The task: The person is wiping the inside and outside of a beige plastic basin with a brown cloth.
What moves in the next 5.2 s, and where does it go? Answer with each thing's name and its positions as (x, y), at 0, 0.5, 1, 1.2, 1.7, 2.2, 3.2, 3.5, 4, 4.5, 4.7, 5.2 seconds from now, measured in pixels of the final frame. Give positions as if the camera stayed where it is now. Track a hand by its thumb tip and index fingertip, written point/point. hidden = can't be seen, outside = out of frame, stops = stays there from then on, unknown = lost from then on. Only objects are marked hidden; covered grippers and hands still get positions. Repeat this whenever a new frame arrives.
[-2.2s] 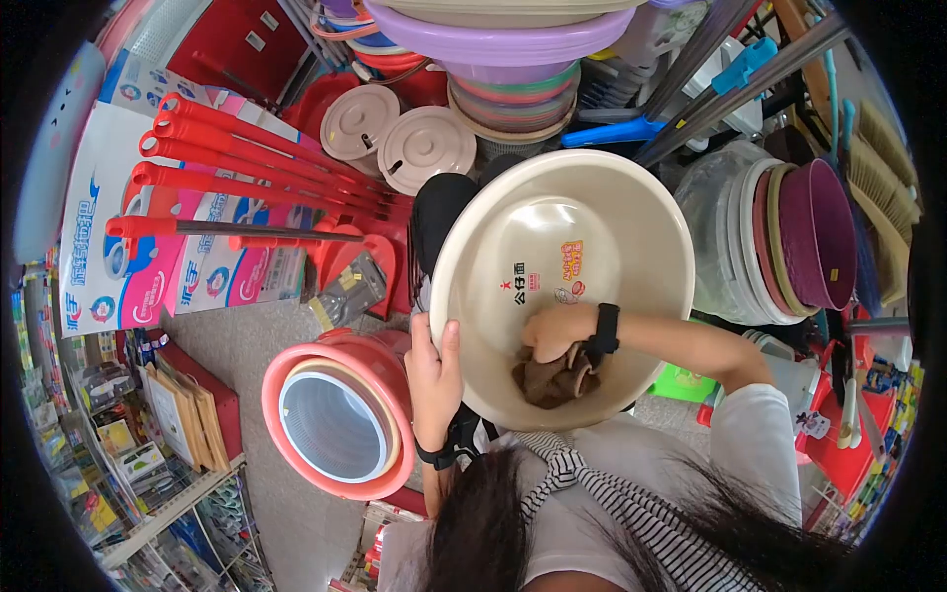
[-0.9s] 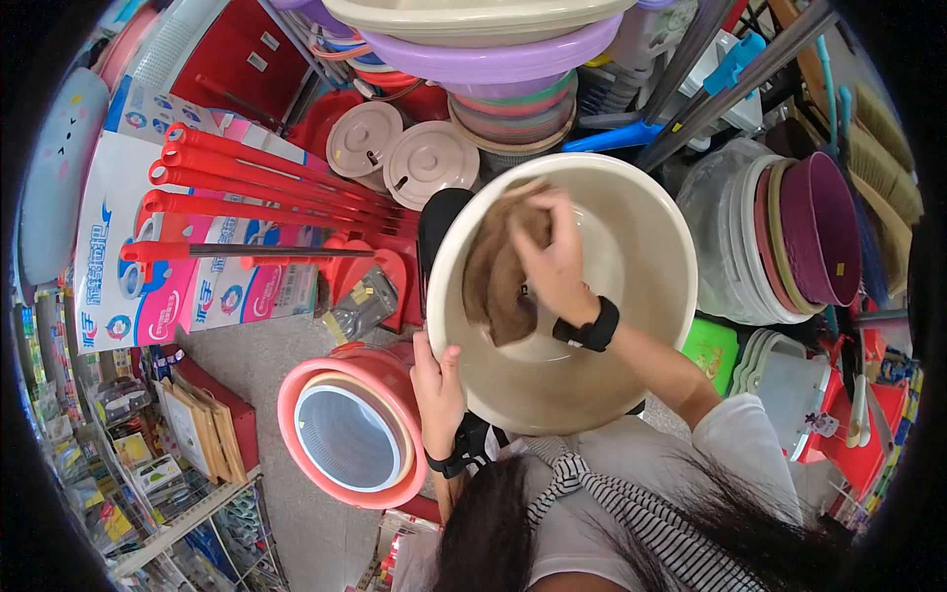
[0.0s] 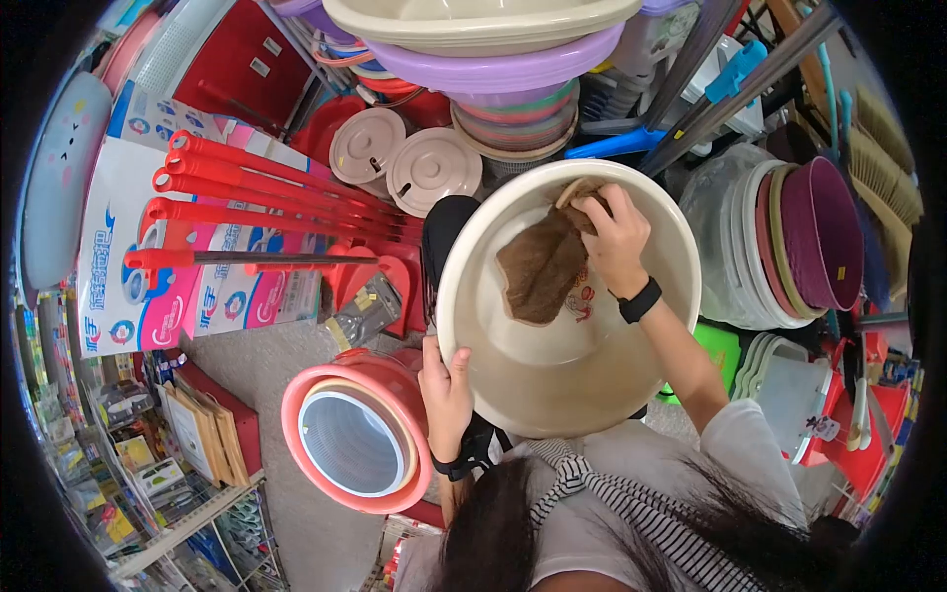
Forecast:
brown cloth: (547, 258) (530, 271) (604, 311) (610, 333) (608, 322) (587, 275) (602, 357) (606, 273) (602, 328) (484, 334) (499, 289) (475, 340)
left hand: (461, 343)/(449, 339) (469, 342)/(452, 335) (475, 342)/(463, 339) (477, 344)/(466, 341) (473, 343)/(462, 342) (473, 344)/(464, 344) (461, 354)/(458, 357) (455, 356)/(451, 359) (459, 360)/(452, 354) (451, 354)/(451, 359) (451, 352)/(453, 353) (440, 355)/(444, 342)
right hand: (579, 216)/(573, 204) (509, 264)/(503, 259) (629, 265)/(626, 262) (623, 293)/(623, 291) (616, 325)/(609, 259) (606, 289)/(582, 274) (624, 382)/(607, 345) (619, 269)/(606, 264) (633, 324)/(630, 310) (500, 366)/(504, 347) (491, 287)/(510, 281) (498, 362)/(489, 344)

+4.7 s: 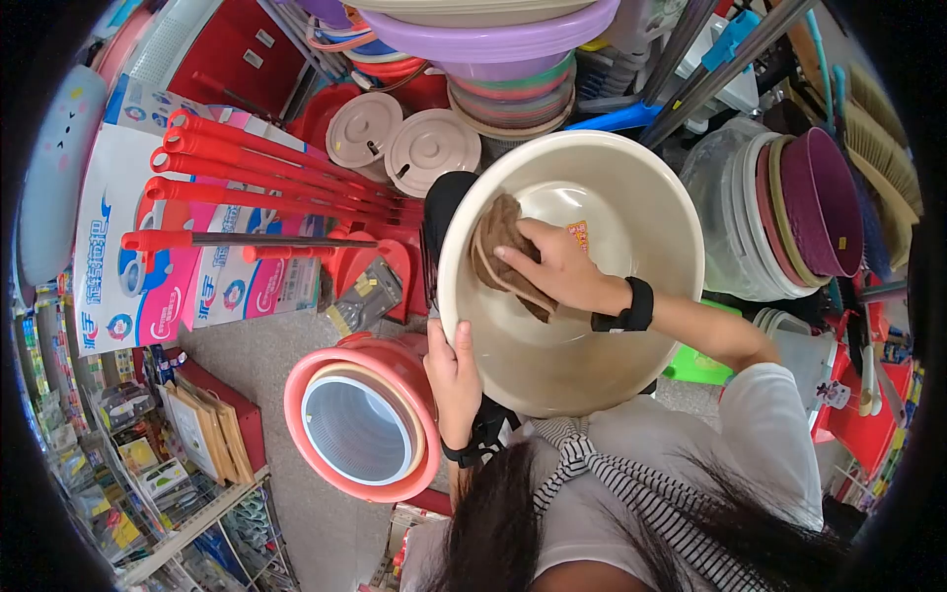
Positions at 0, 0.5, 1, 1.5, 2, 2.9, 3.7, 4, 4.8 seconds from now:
brown cloth: (506, 256) (483, 308) (510, 349) (503, 227) (503, 316) (599, 238) (507, 299) (518, 336) (592, 373)
left hand: (459, 322)/(460, 324) (448, 325)/(451, 313) (453, 326)/(450, 308) (457, 326)/(456, 315) (458, 325)/(453, 311) (458, 326)/(464, 317) stops
right hand: (498, 253)/(517, 248) (508, 330)/(498, 312) (542, 366)/(534, 357) (524, 248)/(511, 225) (528, 334)/(523, 319) (625, 251)/(614, 224) (518, 328)/(525, 310) (530, 357)/(543, 335) (595, 375)/(591, 360)

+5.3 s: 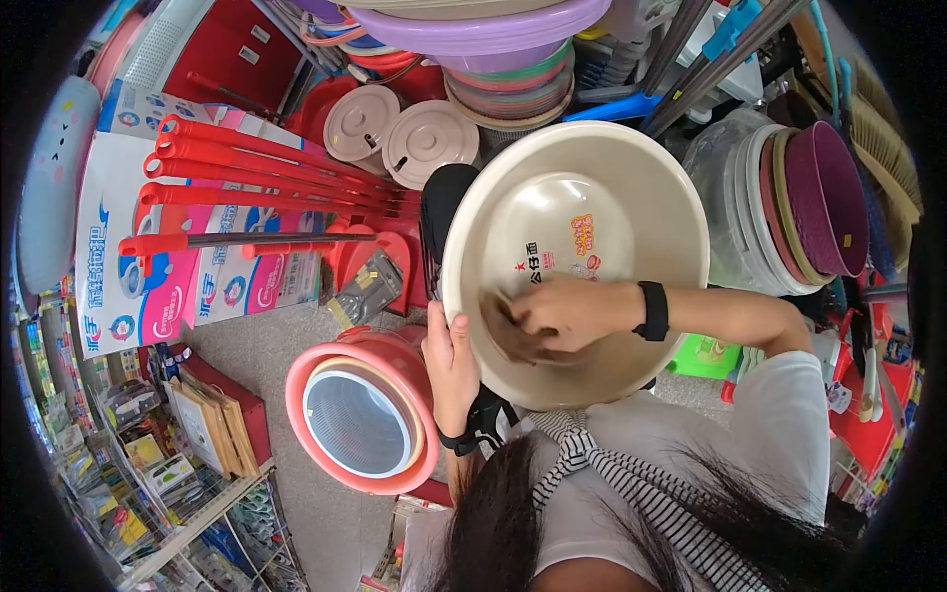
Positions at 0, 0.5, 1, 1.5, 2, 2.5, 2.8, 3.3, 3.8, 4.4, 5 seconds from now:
brown cloth: (516, 329) (573, 332) (601, 368) (589, 301) (557, 273) (544, 237) (542, 266) (537, 260) (581, 163) (606, 271) (612, 267)
right hand: (541, 338)/(540, 328) (589, 331)/(575, 328) (624, 364)/(616, 353) (606, 283)/(593, 270) (580, 256)/(573, 247) (564, 211)/(559, 197) (566, 246)/(562, 237) (564, 245)/(560, 224) (607, 190)/(597, 148) (581, 293)/(577, 285) (582, 289)/(578, 281)

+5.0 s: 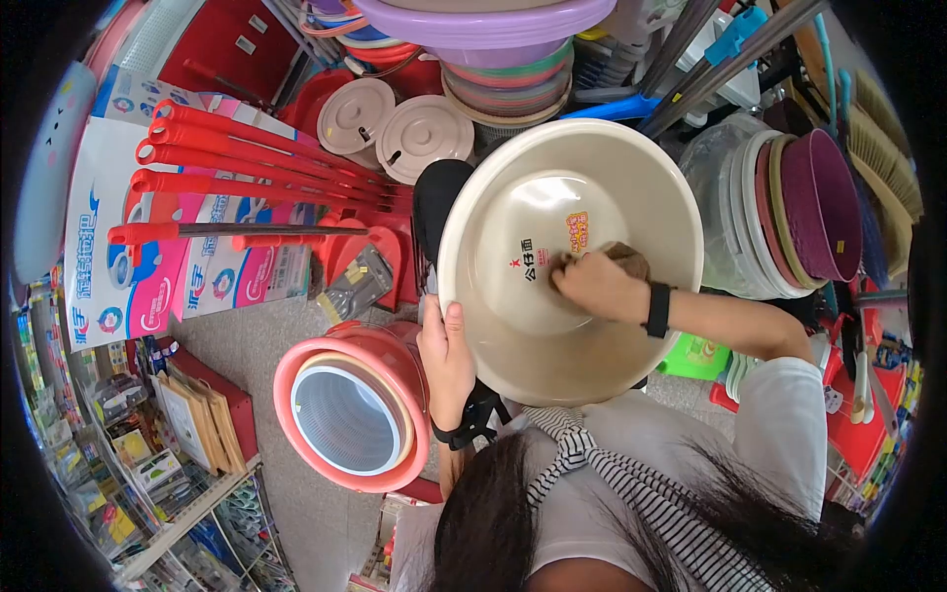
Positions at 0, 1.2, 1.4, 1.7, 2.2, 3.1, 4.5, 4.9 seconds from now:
brown cloth: (607, 266) (489, 235) (470, 281) (470, 211) (500, 189) (512, 252) (465, 284) (440, 272)
right hand: (576, 287)/(572, 279) (500, 214)/(509, 191) (471, 299)/(466, 271) (483, 239)/(475, 203) (502, 198)/(497, 160) (504, 243)/(501, 231) (472, 290)/(441, 264) (469, 268)/(442, 235)

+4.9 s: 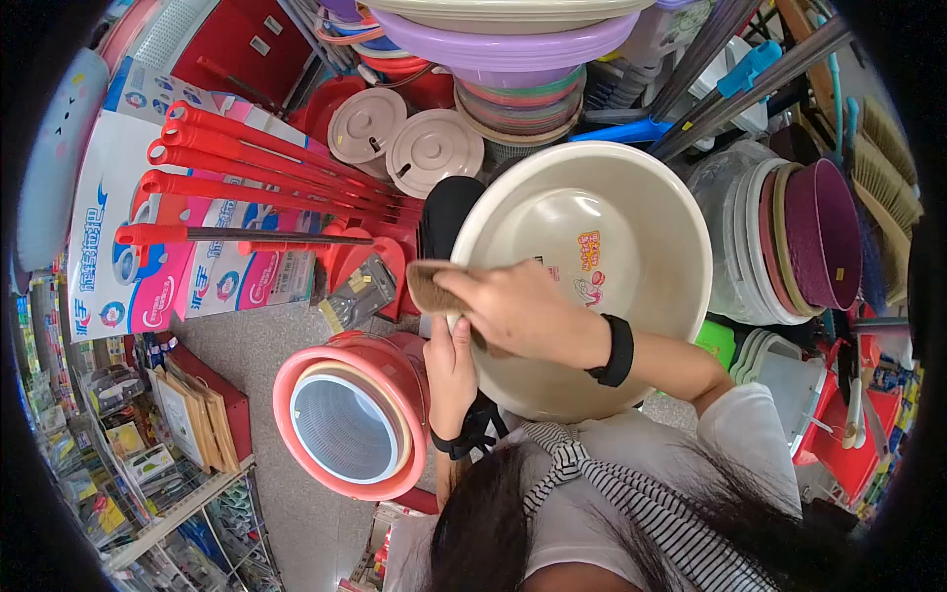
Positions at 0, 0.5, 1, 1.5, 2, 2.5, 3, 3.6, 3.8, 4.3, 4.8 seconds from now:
beige plastic basin with printed logo: (579, 280) (581, 278) (580, 279) (577, 281) (584, 286) (571, 274) (562, 243) (449, 306) (441, 294) (535, 273) (491, 265)
brown cloth: (448, 293) (463, 264) (589, 184) (596, 230) (702, 293) (699, 309) (682, 397) (593, 443) (659, 403) (499, 371) (539, 331)
left hand: (464, 315)/(460, 313) (467, 316)/(461, 326) (469, 317)/(465, 322) (461, 318)/(455, 324) (467, 316)/(465, 322) (435, 315)/(436, 315) (457, 409)/(427, 317) (439, 464)/(414, 377) (460, 447)/(407, 375) (457, 443)/(459, 326) (455, 409)/(441, 318)
right hand: (477, 291)/(452, 257) (491, 257)/(480, 221) (603, 171)/(617, 131) (590, 232)/(585, 185) (718, 261)/(717, 242) (717, 276)/(707, 244) (654, 429)/(687, 381) (584, 491)/(595, 440) (644, 450)/(671, 378) (518, 429)/(520, 360) (575, 360)/(550, 318)

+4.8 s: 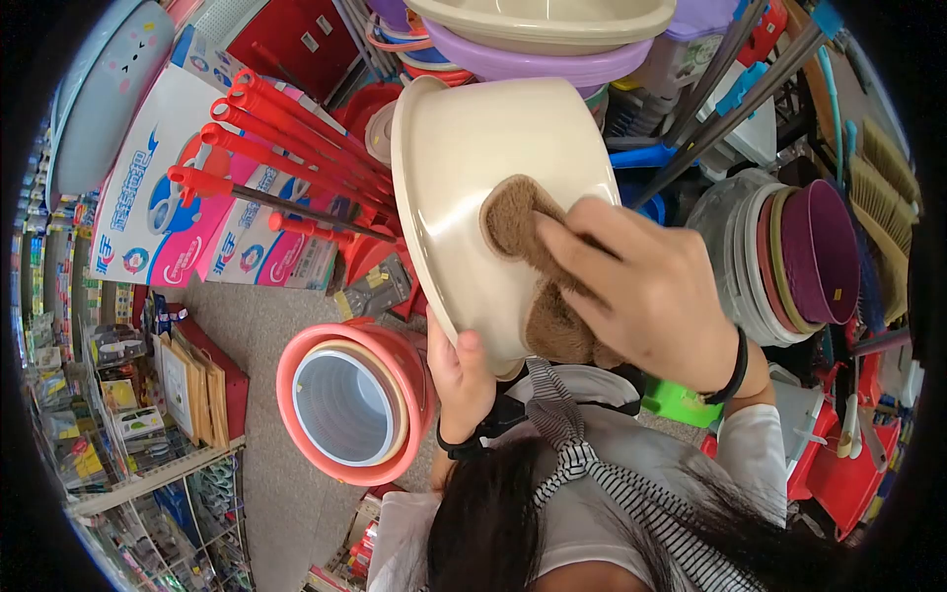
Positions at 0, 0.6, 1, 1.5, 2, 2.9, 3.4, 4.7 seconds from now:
beige plastic basin with printed logo: (506, 219) (487, 207) (517, 197) (511, 200) (528, 211) (580, 253) (565, 255) (515, 202)
brown cloth: (540, 263) (750, 234) (583, 227) (574, 223) (567, 228) (610, 283) (587, 254) (567, 274)
left hand: (462, 333)/(459, 268) (450, 333)/(419, 289) (480, 315)/(455, 276) (477, 318)/(441, 274) (491, 343)/(460, 300) (533, 398)/(500, 325) (500, 397)/(485, 313) (510, 331)/(474, 301)
right hand: (570, 297)/(549, 249) (743, 232)/(781, 184) (570, 301)/(554, 240) (596, 256)/(570, 234) (593, 258)/(560, 228) (598, 350)/(559, 311) (620, 290)/(590, 255) (571, 312)/(531, 290)

